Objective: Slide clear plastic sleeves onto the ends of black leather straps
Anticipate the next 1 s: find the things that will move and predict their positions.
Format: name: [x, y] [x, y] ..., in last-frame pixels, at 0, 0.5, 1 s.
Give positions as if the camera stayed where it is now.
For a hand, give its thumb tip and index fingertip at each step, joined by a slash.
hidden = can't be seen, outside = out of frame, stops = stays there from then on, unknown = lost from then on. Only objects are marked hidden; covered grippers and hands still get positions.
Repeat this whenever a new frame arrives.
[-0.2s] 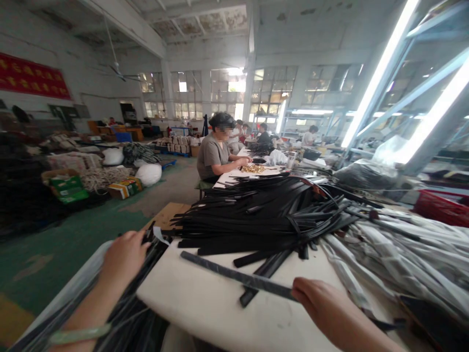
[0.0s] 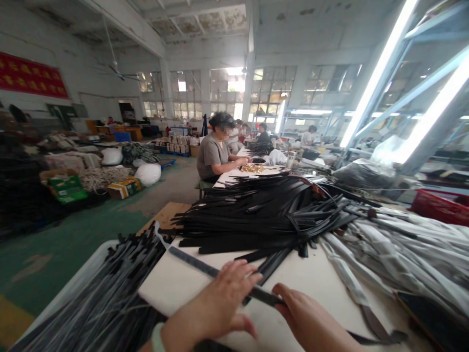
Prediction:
black leather strap: [265, 297] [272, 309] [292, 316]
clear plastic sleeve: [202, 266] [209, 271] [229, 273]
left hand: [259, 338]/[261, 278] [258, 302]/[268, 303] [283, 304]/[285, 316]
right hand: [283, 307]/[274, 307] [345, 347]/outside outside

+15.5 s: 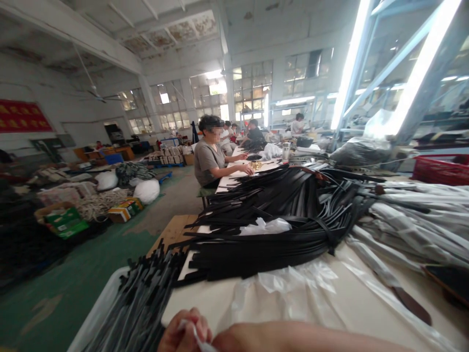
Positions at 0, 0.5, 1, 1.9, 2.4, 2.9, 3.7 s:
black leather strap: hidden [272, 238] [334, 242] outside outside outside outside
clear plastic sleeve: [199, 338] hidden hidden [290, 331] [289, 330] [288, 335] [294, 348]
right hand: outside [206, 241]/[208, 234] [268, 279]/[260, 280] [381, 337]/outside [381, 334]/outside [384, 340]/outside [390, 347]/outside

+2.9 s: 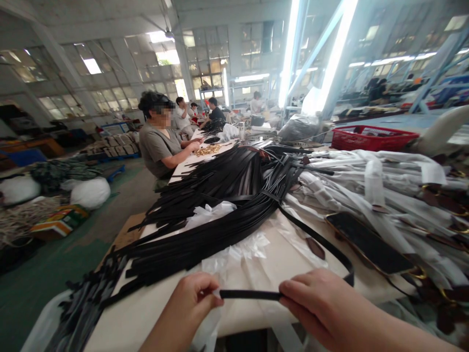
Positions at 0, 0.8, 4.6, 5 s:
black leather strap: [348, 268] [349, 272] [299, 253] [300, 255]
clear plastic sleeve: [209, 328] [212, 339] [182, 247] [199, 270]
left hand: [219, 300]/[221, 304] [216, 315]/[221, 325] [127, 256]/[127, 246] [181, 267]/[190, 261]
right hand: [281, 301]/[294, 317] [284, 306]/[295, 319] [259, 264]/[266, 270] [262, 271]/[270, 280]

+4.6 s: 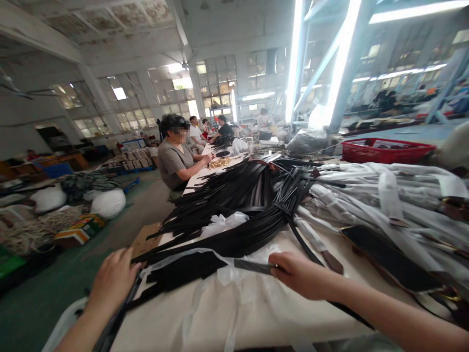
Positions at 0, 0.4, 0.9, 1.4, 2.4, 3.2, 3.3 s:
black leather strap: [315, 262] [316, 263] [336, 295] [335, 290] [251, 286] [244, 275] [240, 280]
clear plastic sleeve: [202, 251] [218, 273] [213, 277] [212, 266] [172, 286] [160, 302] [154, 304]
left hand: [153, 258]/[152, 249] [201, 270]/[209, 266] [176, 276]/[180, 281] [166, 281]/[172, 262] [212, 278]/[217, 282] [224, 278]/[227, 280] [219, 278]/[223, 281]
right hand: [275, 271]/[283, 278] [278, 278]/[287, 287] [278, 282]/[286, 284] [277, 274]/[284, 278] [256, 294]/[260, 299] [230, 286]/[244, 296] [232, 287]/[243, 292]

